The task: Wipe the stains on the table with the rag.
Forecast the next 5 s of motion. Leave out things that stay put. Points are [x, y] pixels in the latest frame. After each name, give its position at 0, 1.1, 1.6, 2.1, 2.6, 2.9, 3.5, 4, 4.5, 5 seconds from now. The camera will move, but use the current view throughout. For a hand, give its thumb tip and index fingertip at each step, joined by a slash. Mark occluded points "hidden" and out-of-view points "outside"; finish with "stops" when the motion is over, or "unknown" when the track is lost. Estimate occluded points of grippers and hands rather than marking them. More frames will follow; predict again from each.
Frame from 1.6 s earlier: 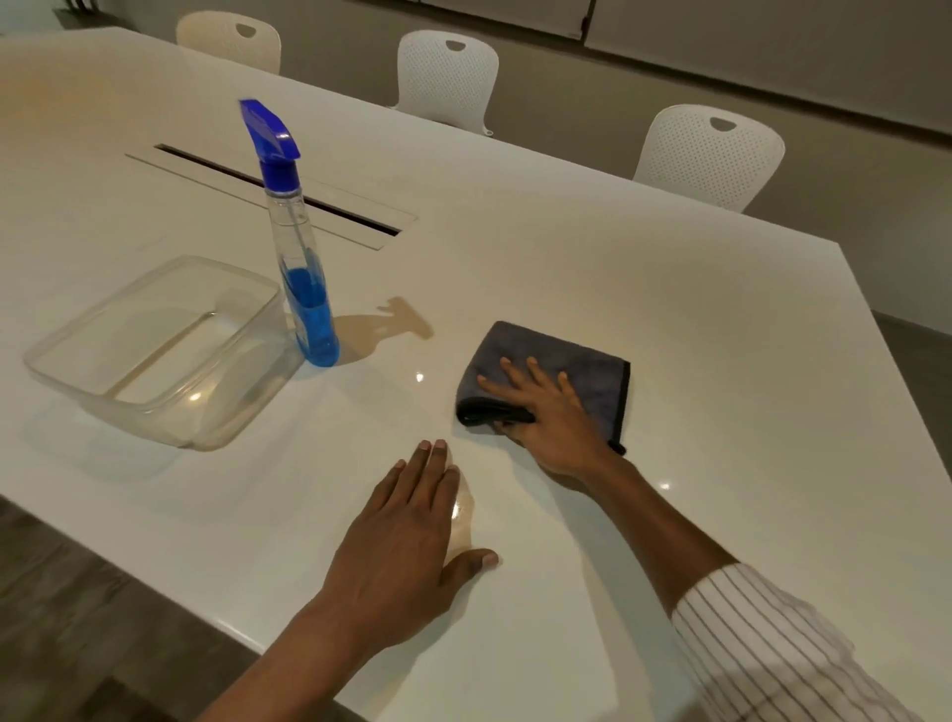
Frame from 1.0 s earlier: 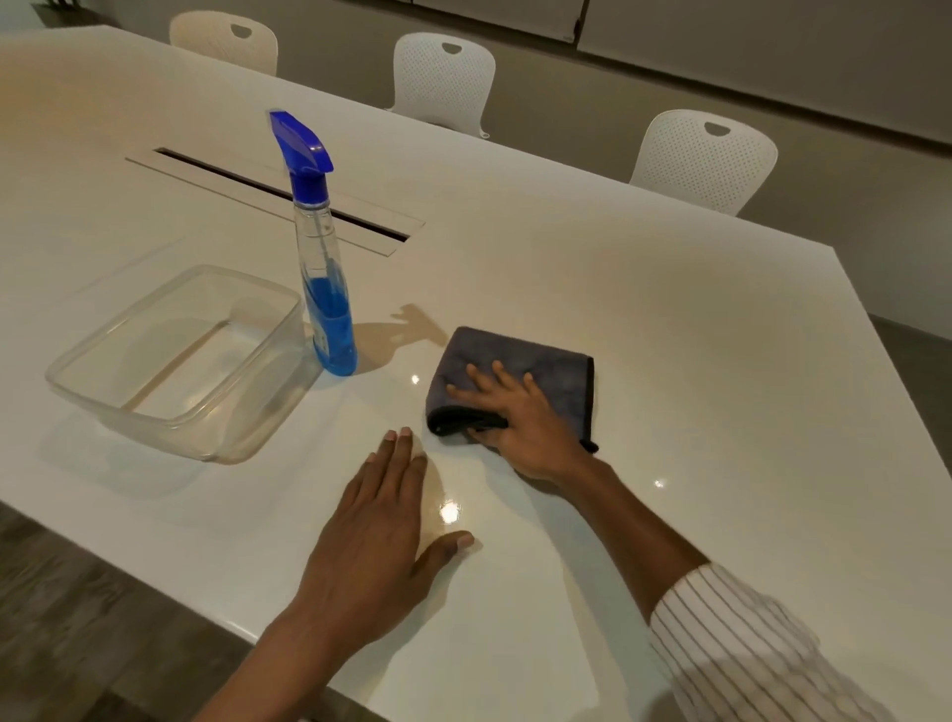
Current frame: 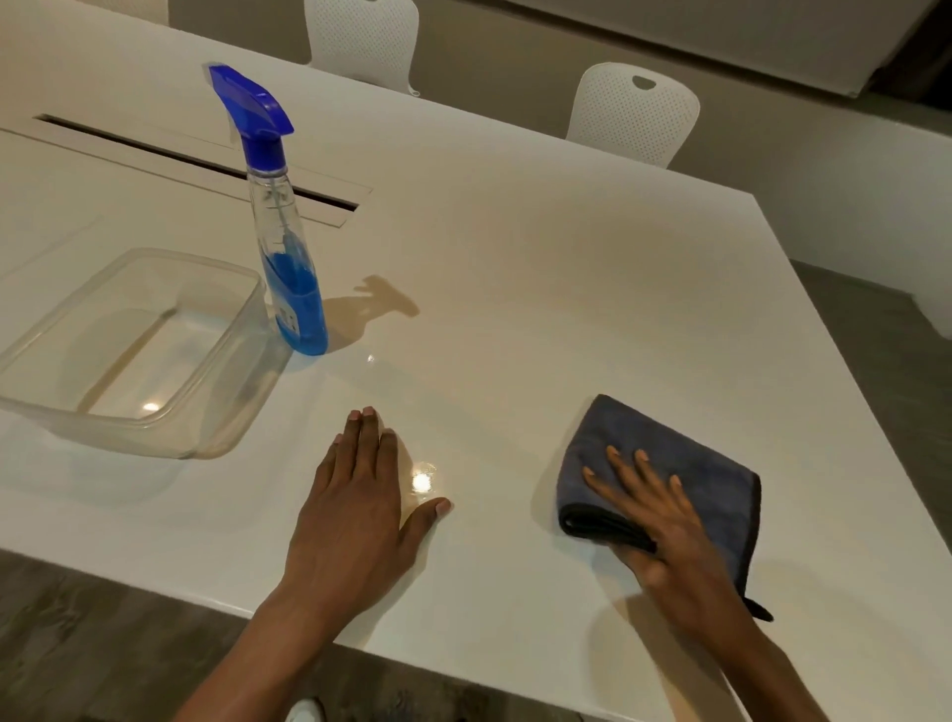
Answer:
dark grey rag: [665, 488] [717, 474] [746, 423] [722, 379] [644, 345] [585, 319] [591, 326] [470, 299] [560, 292] [717, 382]
left hand: [440, 496]/[381, 435] [586, 546]/[545, 473] [600, 558]/[561, 483] [606, 557]/[558, 491] [588, 527]/[534, 438] [586, 523]/[529, 441] [586, 528]/[528, 443] [575, 533]/[516, 456] [574, 534]/[511, 466] [579, 531]/[523, 452]
right hand: [608, 533]/[592, 463] [654, 493]/[653, 433] [684, 435]/[681, 390] [667, 394]/[659, 356] [608, 381]/[587, 345] [547, 350]/[527, 317] [554, 356]/[533, 325] [437, 340]/[413, 308] [522, 312]/[507, 283] [665, 398]/[655, 360]

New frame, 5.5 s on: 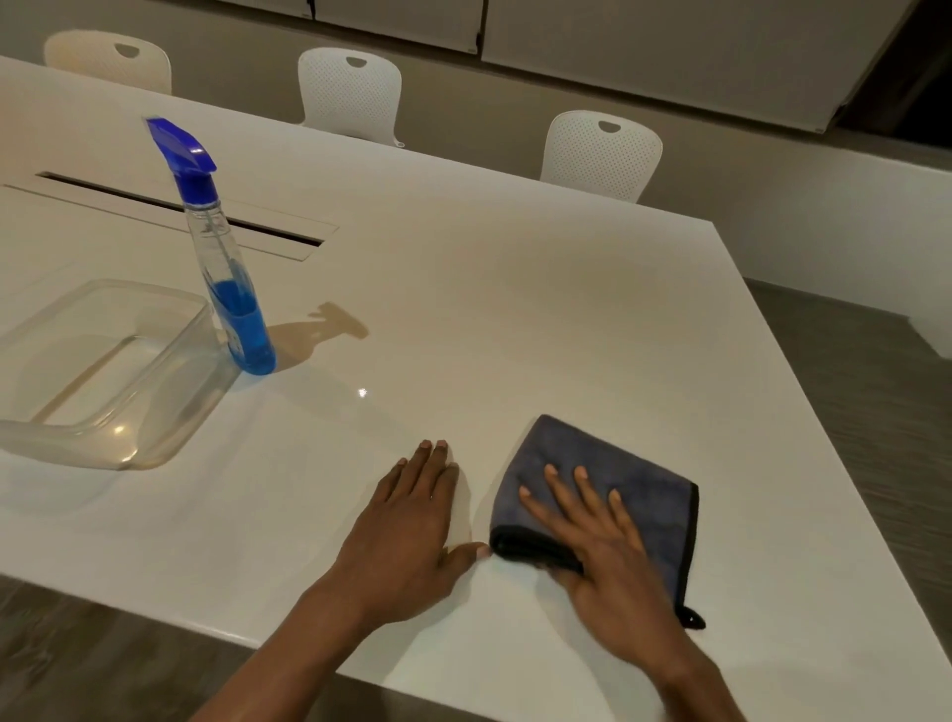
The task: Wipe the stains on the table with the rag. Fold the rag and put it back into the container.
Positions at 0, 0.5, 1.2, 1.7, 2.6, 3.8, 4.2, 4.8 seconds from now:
dark grey rag: [601, 503] [426, 550] [314, 548] [315, 501] [349, 472] [139, 379] [15, 331] [3, 304]
left hand: [487, 533]/[456, 450] [341, 521]/[348, 477] [235, 529]/[257, 482] [251, 461]/[274, 422] [232, 420]/[269, 428] [44, 401]/[23, 358] outside outside
right hand: [546, 545]/[525, 481] [363, 641]/[347, 560] [321, 673]/[363, 540] [365, 479]/[368, 448] [469, 427]/[422, 419] [252, 333]/[286, 275] [62, 308]/[100, 252] outside/[37, 242]

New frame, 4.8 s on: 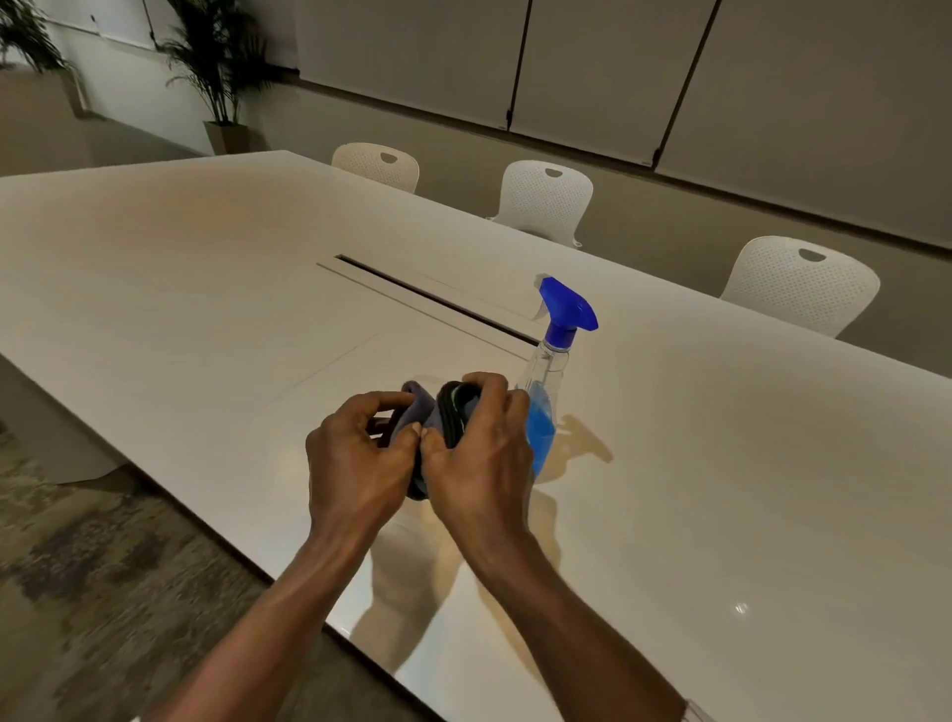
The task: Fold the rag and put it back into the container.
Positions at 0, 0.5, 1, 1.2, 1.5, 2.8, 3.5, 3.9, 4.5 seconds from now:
dark grey rag: [431, 420] [417, 421] [427, 425] [431, 423] [428, 440] [424, 468] [427, 485] [435, 485] [441, 484]
left hand: [414, 424]/[412, 399] [427, 395]/[406, 404] [403, 410]/[399, 391] [405, 432]/[410, 378] [380, 456]/[419, 406] [439, 548]/[413, 463] [448, 547]/[415, 495] [467, 533]/[437, 482] [466, 534]/[438, 480]
right hand: [425, 418]/[472, 377] [383, 474]/[460, 368] [437, 427]/[488, 374] [444, 444]/[473, 379] [450, 446]/[450, 414] [437, 440]/[447, 422] [427, 465]/[440, 454] [448, 469]/[457, 458] [515, 390]/[574, 377]

